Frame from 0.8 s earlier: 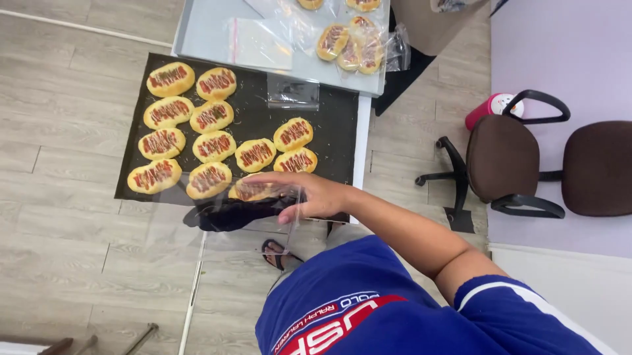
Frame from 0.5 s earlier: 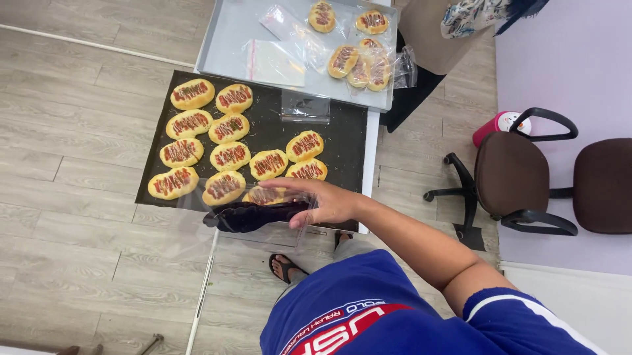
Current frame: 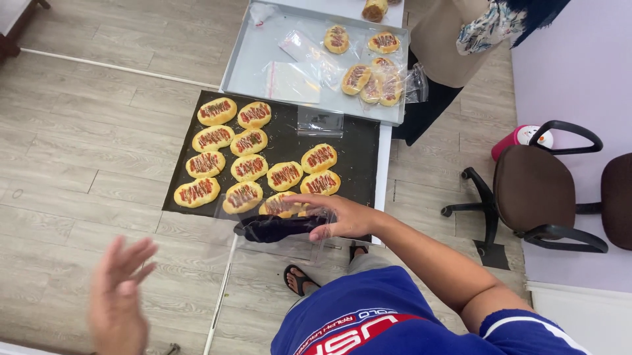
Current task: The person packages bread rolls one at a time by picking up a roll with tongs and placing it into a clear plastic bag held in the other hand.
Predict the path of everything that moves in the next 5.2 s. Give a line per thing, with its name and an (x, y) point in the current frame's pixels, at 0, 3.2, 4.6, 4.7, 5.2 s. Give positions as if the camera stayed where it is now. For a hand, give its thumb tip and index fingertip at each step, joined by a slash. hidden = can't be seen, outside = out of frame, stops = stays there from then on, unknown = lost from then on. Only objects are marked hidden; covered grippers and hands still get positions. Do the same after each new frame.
black tongs: (286, 228) (371, 186) (335, 163) (337, 162) (329, 161)
clear plastic bag: (267, 232) (73, 293) (201, 296) (206, 292) (206, 281)
oval sausage roll: (319, 158) (319, 158) (322, 150) (322, 151) (316, 145)
left hand: (113, 279)/(100, 245) (88, 308)/(103, 270) (181, 311)/(179, 273) (182, 307)/(178, 270) (182, 295)/(180, 260)
right hand: (310, 236)/(286, 199) (369, 185)/(372, 197) (338, 164)/(344, 171) (339, 163)/(343, 169) (337, 169)/(339, 165)

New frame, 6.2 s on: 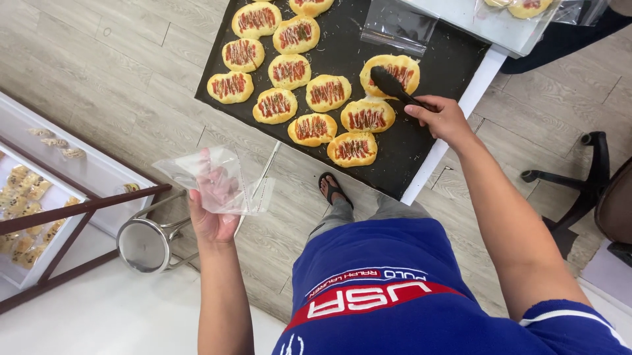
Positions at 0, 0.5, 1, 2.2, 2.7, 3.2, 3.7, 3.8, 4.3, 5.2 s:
black tongs: (403, 94) (402, 108) (364, 172) (336, 188) (350, 187) (413, 148) (483, 63) (531, 26) outside (581, 88)
clear plastic bag: (217, 181) (252, 140) (334, 160) (338, 191) (336, 183) (308, 163) (393, 139) (432, 104) outside (505, 13)
oval sausage roll: (390, 76) (379, 84) (339, 157) (316, 195) (318, 185) (295, 171) (383, 150) (428, 119) (488, 0) (495, 12)
clear plastic bag: (398, 27) (398, 27) (398, 27) (398, 27) (398, 27) (398, 27) (398, 27) (398, 27) (398, 27) (424, 53)
left hand: (190, 188)/(208, 159) (228, 151)/(237, 121) (302, 131)/(316, 108) (305, 183)/(327, 181) (299, 189)/(316, 171) (285, 160)/(312, 149) (367, 147)/(385, 142) (384, 144)/(393, 131) (380, 31)/(361, 14) (390, 52)/(385, 45)
right hand: (407, 106)/(412, 98) (410, 122)/(401, 118) (376, 183)/(369, 165) (344, 205)/(354, 191) (360, 202)/(368, 187) (398, 201)/(406, 148) (419, 123)/(446, 86) (452, 98)/(483, 55) (533, 6)/outside (564, 178)/(511, 92)

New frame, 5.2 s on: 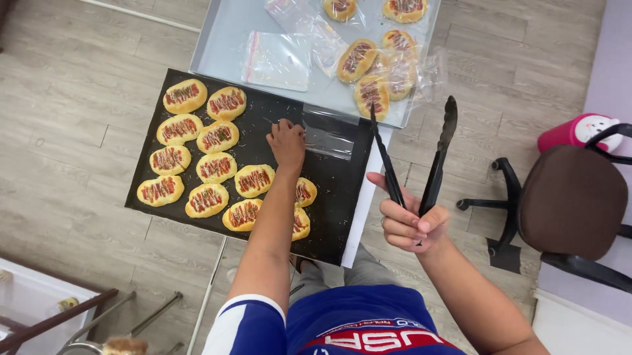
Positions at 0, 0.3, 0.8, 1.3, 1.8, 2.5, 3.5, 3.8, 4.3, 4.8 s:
black tongs: (415, 168) (441, 251) (351, 266) (360, 245) (338, 287) outside (338, 265) (362, 252) (334, 244) (283, 249)
clear plastic bag: (329, 133) (317, 137) (280, 209) (318, 224) (287, 311) outside (313, 336) (351, 224) (338, 247) (262, 250)
left hand: (304, 134)/(299, 129) (310, 142)/(305, 133) (295, 203)/(299, 194) (307, 226)/(303, 218) (271, 305)/(280, 284) outside (344, 341)/(331, 311) (345, 289)/(320, 270) (324, 253)/(298, 237) (245, 249)/(239, 218)
right hand: (427, 237)/(372, 175) (471, 312)/(390, 252) (370, 276)/(350, 270) (381, 263)/(366, 252) (357, 302)/(340, 294) outside (355, 287)/(348, 281) (377, 257)/(360, 256) (357, 264)/(344, 242) (290, 270)/(292, 243)

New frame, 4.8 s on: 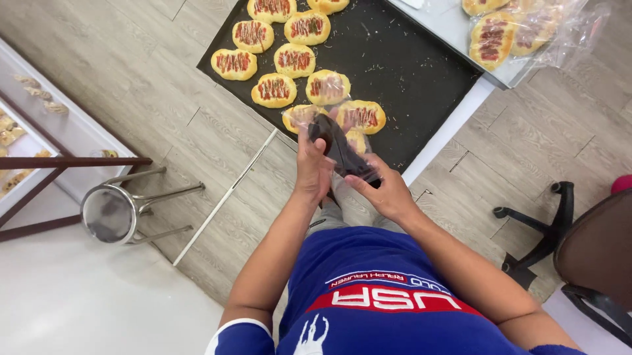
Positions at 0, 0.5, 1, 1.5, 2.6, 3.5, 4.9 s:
black tongs: (346, 155) (394, 156) (382, 138) (384, 137) (371, 131) (390, 181) (362, 141)
clear plastic bag: (338, 138) (224, 61) (217, 68) (230, 77) (244, 86) (244, 91) (349, 110)
oval sausage roll: (360, 117) (360, 117) (359, 114) (364, 114) (357, 111) (385, 99) (385, 99)
oval sausage roll: (354, 143) (354, 143) (354, 143) (354, 143) (354, 143) (354, 143) (354, 111)
left hand: (320, 132)/(316, 107) (214, 66)/(220, 43) (202, 74)/(217, 56) (213, 80)/(230, 61) (228, 88)/(248, 73) (227, 90)/(250, 80) (336, 143)/(330, 105)
right hand: (347, 175)/(354, 154) (390, 171)/(389, 168) (381, 145)/(385, 147) (383, 148)/(388, 145) (372, 137)/(374, 146) (392, 174)/(391, 191) (366, 163)/(365, 160)

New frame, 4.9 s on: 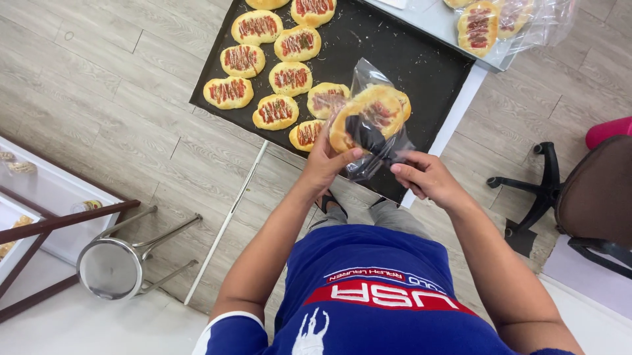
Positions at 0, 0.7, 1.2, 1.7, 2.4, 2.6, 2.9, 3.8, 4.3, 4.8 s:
black tongs: (383, 148) (354, 126) (392, 165) (476, 150) (532, 137) (547, 139) (543, 121) (481, 67) (433, 150) (448, 163)
clear plastic bag: (367, 120) (345, 106) (308, 91) (431, 14) (453, 8) stops
oval sausage roll: (365, 118) (342, 103) (298, 90) (432, 14) (453, 9) stops
pack of clear plastic bags: hidden outside outside outside outside outside outside (426, 130) (369, 216) (375, 224)
left hand: (359, 155)/(342, 117) (328, 125)/(328, 115) (295, 98)/(299, 99) (414, 25)/(416, 37) (410, 9)/outside (385, 14)/outside outside (465, 167)/(460, 147) (326, 227)/(317, 214) (323, 239)/(331, 238)
right hand: (393, 169)/(388, 165) (361, 141)/(362, 145) (408, 163)/(400, 176) (496, 150)/(475, 161) (556, 138)/(529, 141) (569, 139)/(543, 141) (563, 139)/(542, 142) (442, 127)/(452, 107) (397, 196)/(397, 168) (404, 206)/(406, 177)

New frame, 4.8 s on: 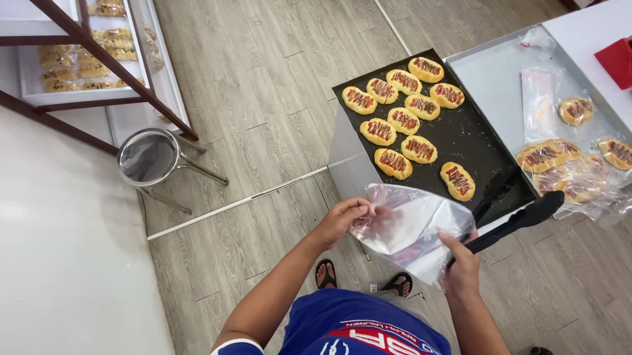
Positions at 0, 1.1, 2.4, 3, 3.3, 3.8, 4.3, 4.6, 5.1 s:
black tongs: (499, 222) (561, 256) (598, 193) outside outside outside outside (597, 160) (504, 188)
pack of clear plastic bags: (415, 229) (526, 287) (487, 210) (551, 121) stops
bunch of loose clear bags: hidden hidden (440, 201) (472, 148) (508, 112) (519, 115) (514, 121) stops
clear plastic bag: hidden hidden hidden hidden hidden hidden (518, 152) (572, 180) (474, 224)
left hand: (366, 214)/(373, 218) (512, 288)/(522, 266) (425, 205)/(432, 194) (466, 154)/(450, 141) (491, 125)/(484, 110) (520, 108)/(517, 105) (515, 164)/(513, 156) (556, 189)/(557, 185) (466, 226)/(465, 219)
right hand: (442, 236)/(455, 219) (541, 289)/(512, 273) (537, 206)/(552, 202) (601, 124)/(619, 120) outside unknown

